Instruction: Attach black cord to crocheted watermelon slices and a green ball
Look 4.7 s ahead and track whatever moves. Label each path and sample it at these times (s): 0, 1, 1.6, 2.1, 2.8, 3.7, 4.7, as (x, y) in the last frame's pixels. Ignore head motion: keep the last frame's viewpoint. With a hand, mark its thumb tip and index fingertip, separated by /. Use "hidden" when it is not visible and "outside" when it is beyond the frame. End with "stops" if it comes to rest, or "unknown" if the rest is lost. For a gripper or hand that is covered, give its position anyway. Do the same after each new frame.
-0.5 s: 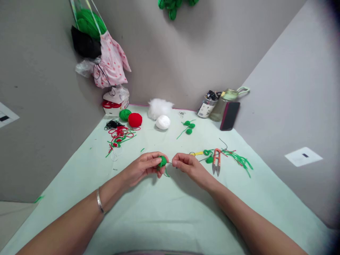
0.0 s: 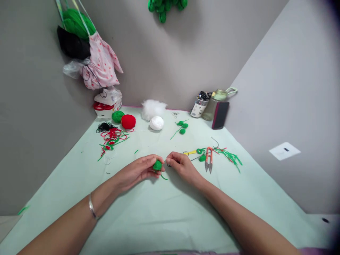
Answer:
green crocheted ball with watermelon slice: (157, 166) (159, 167) (158, 167) (160, 167) (160, 168) (161, 172) (160, 164)
orange-handled thread snips: (209, 159) (209, 159) (201, 161) (196, 158) (173, 166) (172, 167) (169, 189)
black cord: (170, 164) (178, 162) (177, 162) (176, 162) (167, 161) (167, 161) (169, 157)
left hand: (156, 159)/(163, 165) (157, 167)/(163, 160) (158, 168)/(164, 160) (160, 171)/(166, 158) (161, 172)/(166, 155) (160, 173)/(167, 157) (162, 170)/(162, 148)
right hand: (166, 159)/(168, 166) (216, 156)/(211, 158) (207, 159)/(200, 162) (197, 156)/(194, 160) (172, 170)/(172, 172) (171, 171)/(172, 175) (173, 165)/(173, 170)

